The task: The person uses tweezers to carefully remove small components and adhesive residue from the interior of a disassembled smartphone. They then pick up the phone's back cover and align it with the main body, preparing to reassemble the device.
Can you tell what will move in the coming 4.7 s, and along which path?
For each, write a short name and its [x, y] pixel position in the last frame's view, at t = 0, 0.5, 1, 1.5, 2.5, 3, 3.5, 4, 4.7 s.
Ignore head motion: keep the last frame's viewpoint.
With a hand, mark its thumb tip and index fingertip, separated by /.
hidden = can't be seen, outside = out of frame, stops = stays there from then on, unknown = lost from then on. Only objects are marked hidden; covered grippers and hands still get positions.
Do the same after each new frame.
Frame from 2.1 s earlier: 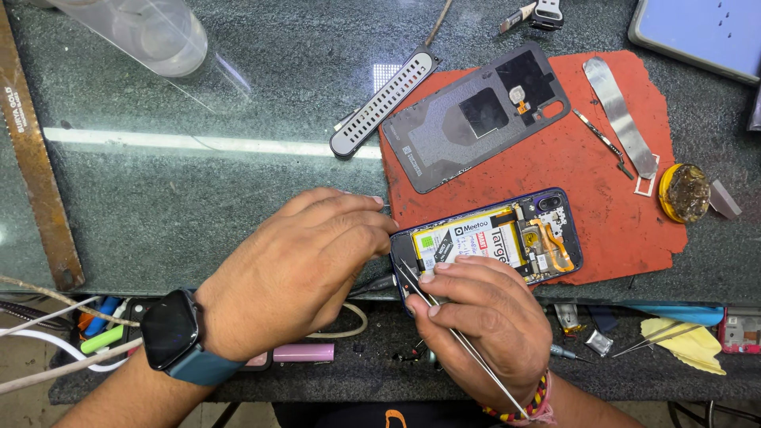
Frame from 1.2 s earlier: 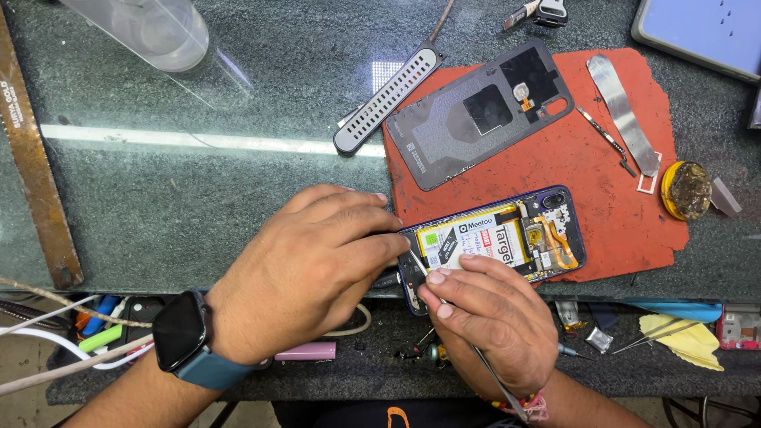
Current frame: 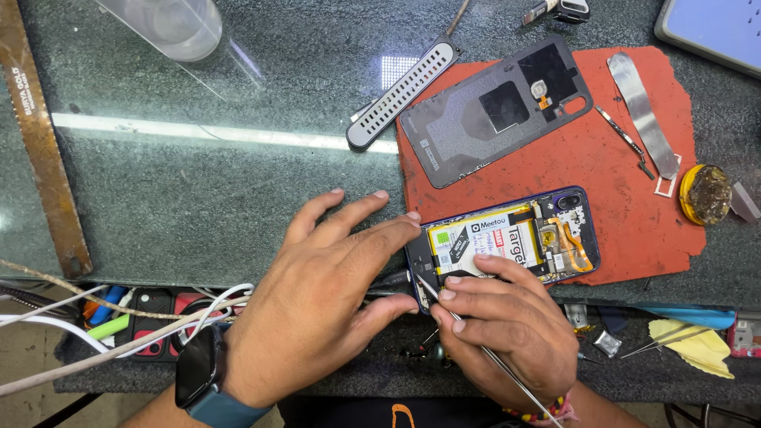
metal tweezers: [489, 351] [468, 331] [486, 336] [498, 336] [497, 331] [503, 333] [501, 330] [489, 336] [483, 337]
left hand: [408, 311]/[413, 231] [406, 305]/[410, 228] [397, 284]/[414, 239] [390, 264]/[409, 241] [392, 269]/[413, 240] [399, 274]/[419, 233] [381, 305]/[392, 300] [368, 255]/[362, 261] [392, 269]/[411, 223]
right hand: [431, 315]/[460, 321] [423, 297]/[446, 302] [433, 300]/[464, 307] [447, 300]/[482, 306] [441, 290]/[474, 301] [448, 292]/[482, 300] [444, 290]/[478, 299] [432, 301]/[464, 307] [425, 298]/[450, 304]

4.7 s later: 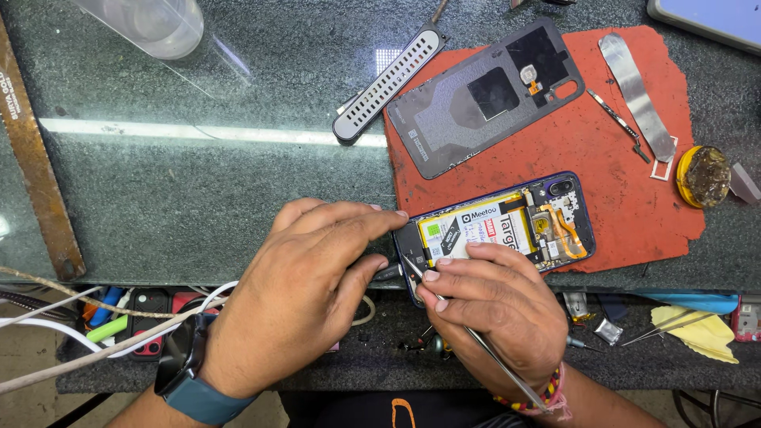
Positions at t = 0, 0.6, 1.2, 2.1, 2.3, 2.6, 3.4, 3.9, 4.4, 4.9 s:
metal tweezers: [476, 334] [475, 336] [486, 345] [484, 342] [484, 343] [486, 345] [489, 348] [489, 349] [485, 342] [497, 348]
left hand: [381, 267]/[398, 220] [381, 267]/[395, 220] [384, 268]/[395, 220] [411, 319]/[405, 211] [410, 317]/[402, 207] [411, 316]/[404, 208] [414, 318]/[403, 209] [412, 319]/[405, 209] [413, 319]/[410, 242] [419, 320]/[398, 297]
right hand: [417, 295]/[440, 301] [418, 301]/[439, 307] [427, 308]/[457, 318] [423, 308]/[452, 316] [422, 309]/[451, 318] [425, 310]/[453, 318] [426, 313]/[456, 323] [426, 314]/[456, 323] [429, 308]/[459, 319] [436, 313]/[461, 321]

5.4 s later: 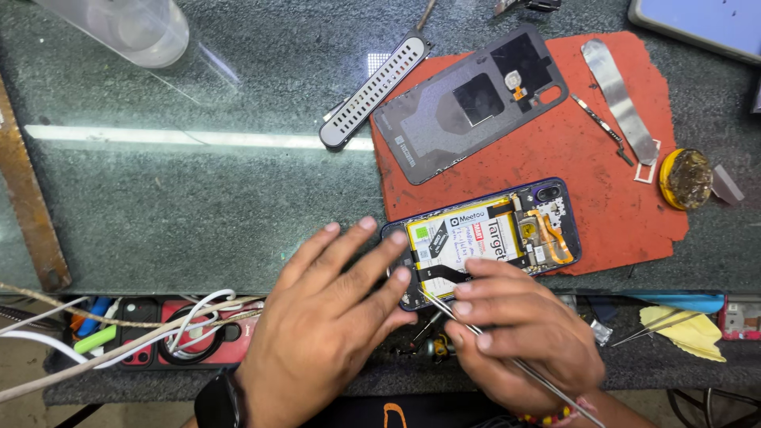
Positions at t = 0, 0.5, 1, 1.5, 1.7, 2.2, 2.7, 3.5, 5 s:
metal tweezers: [514, 359] [662, 373] [622, 242] [490, 218] [480, 223] [477, 225] [497, 223] [477, 231] [481, 237]
left hand: [405, 321]/[403, 273] [491, 425]/[501, 394] [451, 315]/[455, 265] [437, 311]/[444, 274] [435, 313]/[442, 273] stops
right hand: [449, 328]/[485, 334] [641, 347]/[682, 360] [558, 218]/[553, 196] [470, 238]/[422, 215] [474, 239]/[422, 216] [473, 239]/[421, 216] [485, 232]/[427, 211] [464, 237]/[414, 218] [430, 235]/[417, 210]

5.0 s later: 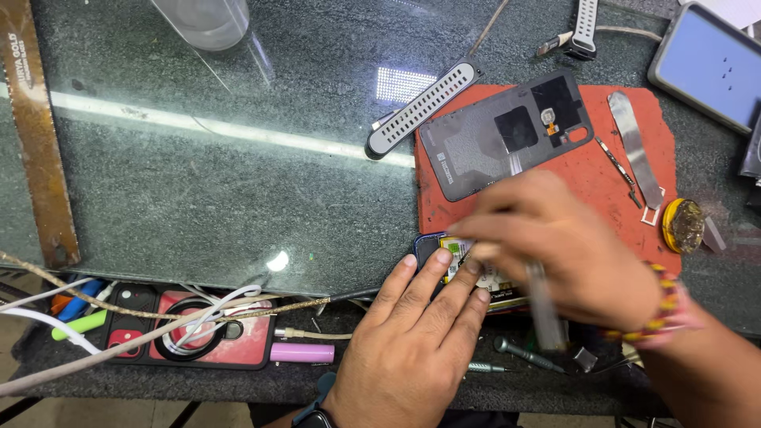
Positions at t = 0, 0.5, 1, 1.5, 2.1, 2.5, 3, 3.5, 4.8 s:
metal tweezers: [531, 262] [599, 282] [590, 277] [559, 270] [578, 274] [575, 274] [553, 273] [560, 280] [748, 290]
left hand: [471, 330]/[478, 291] [471, 329]/[478, 295] [473, 329]/[477, 298] [472, 331]/[478, 297] [471, 331]/[479, 295] [474, 328]/[480, 295] [472, 330]/[481, 295] [469, 333]/[479, 295] [489, 238]/[475, 235]
right hand: [477, 255]/[468, 230] [533, 266]/[546, 261] [526, 269]/[551, 265] [506, 270]/[516, 260] [518, 273]/[531, 263] [514, 275]/[528, 262] [508, 276]/[520, 264] [513, 281]/[527, 269] [702, 253]/[729, 273]

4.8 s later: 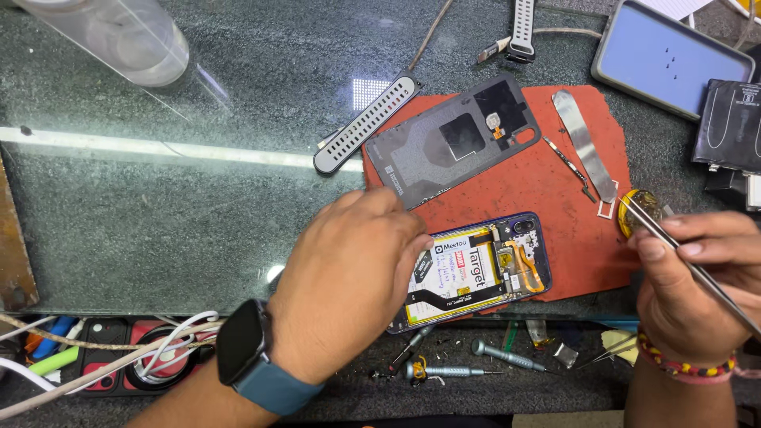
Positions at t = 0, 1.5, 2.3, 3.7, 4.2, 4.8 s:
metal tweezers: [696, 271] [491, 347] [487, 341] [485, 335] [484, 337] [488, 332]
opened smartphone body: [461, 272] [455, 265] [454, 263] [446, 263] [459, 263] [454, 269]
left hand: [421, 242]/[411, 241] [285, 341]/[289, 320] [474, 335]/[497, 242] [491, 370]/[469, 228] [480, 336]/[499, 246] [443, 213]/[448, 122]
right hand: [649, 238]/[677, 256] [491, 368]/[496, 341] [488, 357]/[496, 337] [492, 356]/[498, 335] [488, 356]/[494, 335] [496, 364]/[507, 349]

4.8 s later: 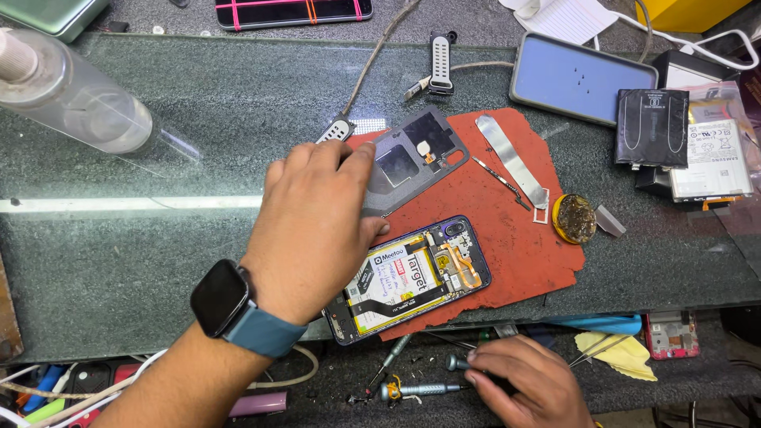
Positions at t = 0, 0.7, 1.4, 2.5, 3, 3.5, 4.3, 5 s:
phone back cover: [392, 169] [395, 171] [393, 171] [373, 218] [375, 248] [369, 253] [410, 248] [391, 215]
orange flex cable: [463, 265] [460, 259] [465, 253] [449, 262] [441, 254] [423, 248] [457, 265] [450, 246]
left hand: [379, 229]/[367, 150] [383, 228]/[354, 143] [359, 194]/[364, 141] [362, 231]/[358, 202] [364, 257]/[375, 221] [382, 243]/[360, 227] [408, 291]/[403, 282] [387, 220]/[391, 203]
right hand: [471, 378]/[478, 360] [477, 286]/[480, 268] [485, 272]/[488, 255] [469, 254]/[468, 240] [471, 261]/[469, 249] [444, 268]/[448, 254] [479, 288]/[480, 270] [472, 246]/[471, 230]

